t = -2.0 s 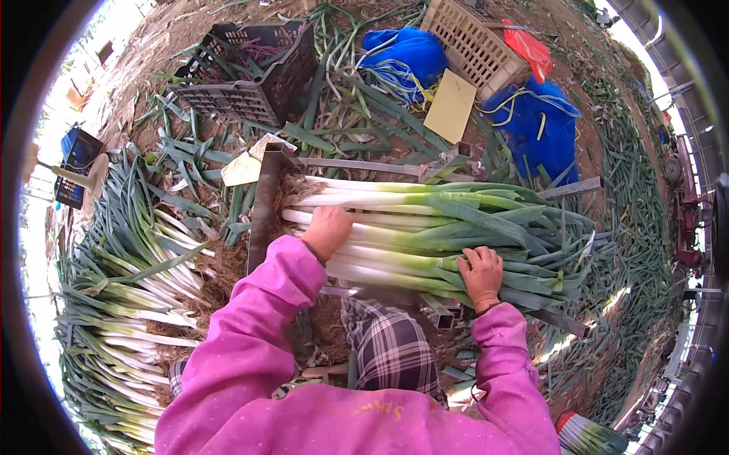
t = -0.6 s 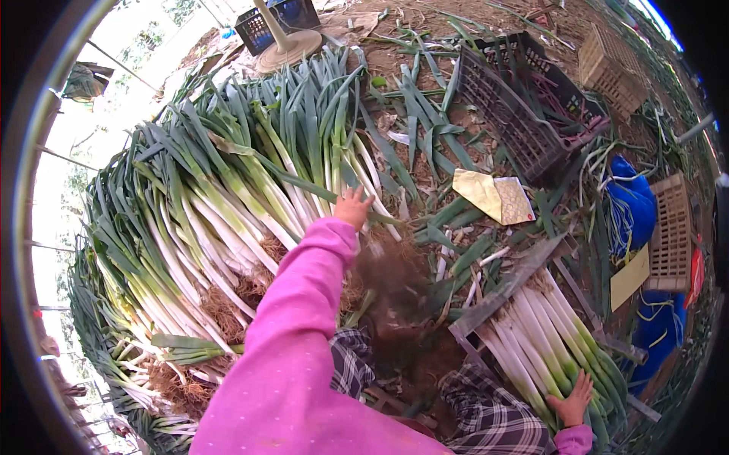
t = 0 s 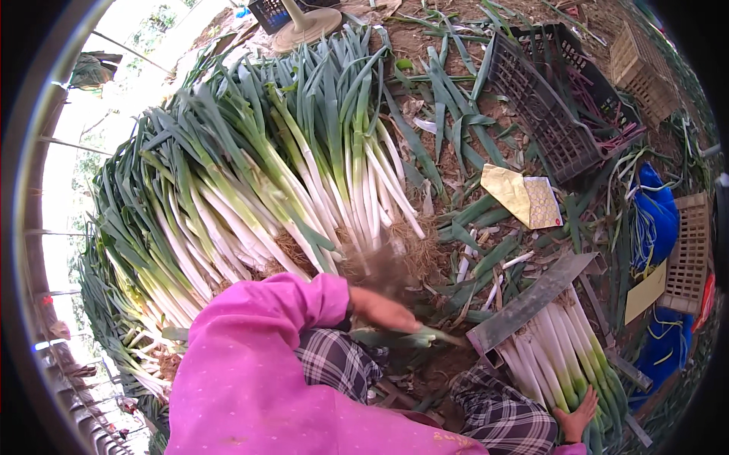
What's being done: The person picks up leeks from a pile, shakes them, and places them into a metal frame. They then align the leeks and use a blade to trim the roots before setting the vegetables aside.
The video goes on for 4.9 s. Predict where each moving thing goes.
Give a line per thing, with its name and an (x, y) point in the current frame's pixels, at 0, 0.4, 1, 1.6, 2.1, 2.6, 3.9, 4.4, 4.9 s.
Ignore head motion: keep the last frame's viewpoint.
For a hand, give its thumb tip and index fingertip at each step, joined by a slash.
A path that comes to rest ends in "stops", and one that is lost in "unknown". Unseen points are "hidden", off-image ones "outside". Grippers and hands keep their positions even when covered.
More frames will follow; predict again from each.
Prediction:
thin leek: (333, 188) (331, 186) outside (677, 154) (649, 185) stops
thick leek with long leaves: (271, 199) (271, 199) (271, 199) (271, 199) (271, 199) (305, 226) hidden hidden hidden
left hand: (411, 325)/(410, 324) (353, 229)/(357, 223) unknown
right hand: (556, 411)/(593, 384) (556, 411)/(593, 385) (548, 403)/(589, 382) (541, 391)/(582, 370) (551, 406)/(590, 382) unknown

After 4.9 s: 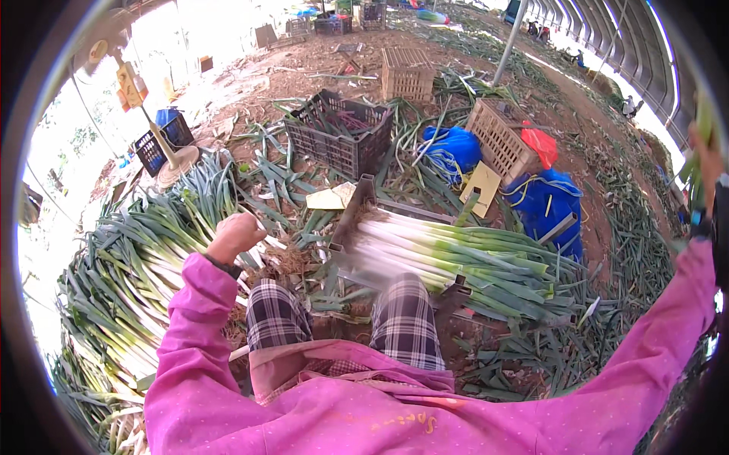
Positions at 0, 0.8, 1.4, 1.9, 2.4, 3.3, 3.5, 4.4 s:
bunch of leeks: (211, 232) (211, 232) (211, 232) (211, 232) (211, 232) (211, 232) (211, 232) (215, 246)
left hand: (263, 232)/(252, 232) (269, 299)/(263, 301) (381, 220)/(380, 221) (345, 183)/(348, 175) (283, 213)/(285, 212) (241, 272)/(245, 271) (245, 265)/(249, 264) (258, 284)/(265, 273)
right hand: (690, 128)/(693, 112) (457, 260)/(455, 238) (419, 252)/(431, 234) (427, 255)/(438, 237) (443, 251)/(448, 235) (452, 250)/(453, 232) stops

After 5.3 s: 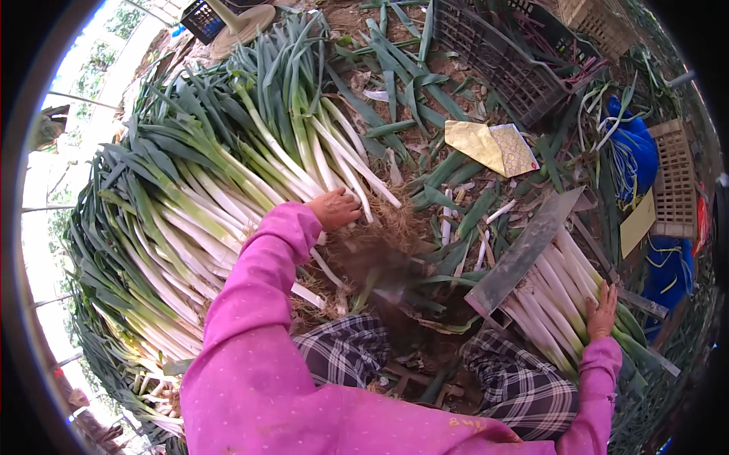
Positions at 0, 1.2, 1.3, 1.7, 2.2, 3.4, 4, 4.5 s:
bunch of leeks: (287, 165) (121, 409) (130, 442) (291, 432) (340, 436) (353, 426) (367, 364) (358, 390)
right hand: (589, 296)/(605, 278) (411, 274)/(420, 196) (422, 282)/(436, 200) (432, 272)/(462, 196) (456, 249)/(470, 195) (361, 391)/(339, 387) (414, 322)/(376, 321) (375, 347)/(343, 348)

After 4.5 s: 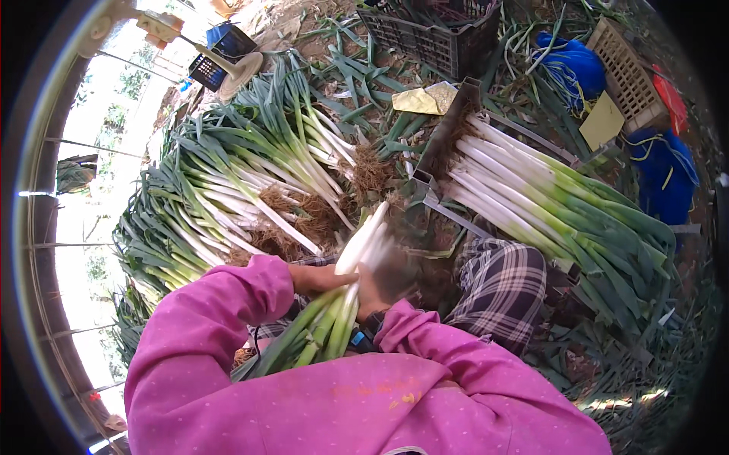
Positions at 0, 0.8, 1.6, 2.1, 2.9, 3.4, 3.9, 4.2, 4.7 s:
bunch of leeks: (344, 293) (331, 271) (489, 227) (568, 201) (573, 210) (566, 207) (567, 203) (564, 197) (552, 196)
left hand: (358, 272)/(356, 280) (351, 256)/(340, 234) unknown
right hand: (358, 258)/(334, 264) (350, 228)/(327, 232) unknown

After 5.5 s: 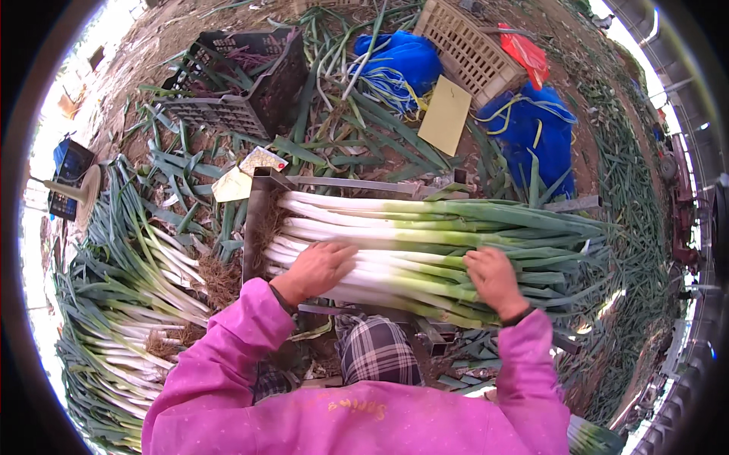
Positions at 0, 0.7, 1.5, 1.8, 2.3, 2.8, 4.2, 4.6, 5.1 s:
bunch of leeks: (421, 239) (415, 225) (411, 215) (405, 217) (402, 218) (404, 217) (394, 226) (403, 225) (403, 228)
left hand: (352, 256)/(354, 244) (362, 211)/(366, 193) (325, 200)/(327, 183) (327, 199)/(330, 177) (401, 243)/(397, 233) (372, 219)/(363, 210) (383, 269)/(388, 237) (392, 242)/(397, 211) (351, 248)/(346, 205)
right hand: (470, 266)/(467, 254) (493, 235)/(497, 213) (471, 212)/(469, 198) (465, 212)/(461, 198) (466, 213)/(461, 196) (464, 211)/(456, 195) (468, 212)/(459, 194) (467, 211)/(461, 192) (434, 276)/(453, 225)

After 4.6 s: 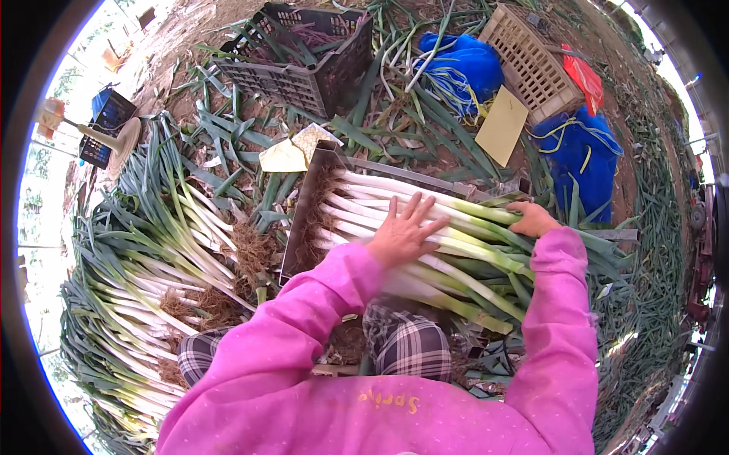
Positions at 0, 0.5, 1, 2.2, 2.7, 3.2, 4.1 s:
thin leek: hidden (452, 201) (452, 201) (460, 204) (351, 43) (404, 11) (403, 43)
left hand: (437, 240)/(447, 211) (395, 240)/(397, 196) (394, 268)/(403, 246) (416, 208)/(424, 202) (175, 92)/(185, 58) (380, 72)/(385, 52) (392, 227)/(397, 195)
right hand: (511, 223)/(507, 203) (470, 281)/(497, 233) (475, 262)/(499, 218) (473, 265)/(485, 237) (471, 256)/(483, 229) unknown

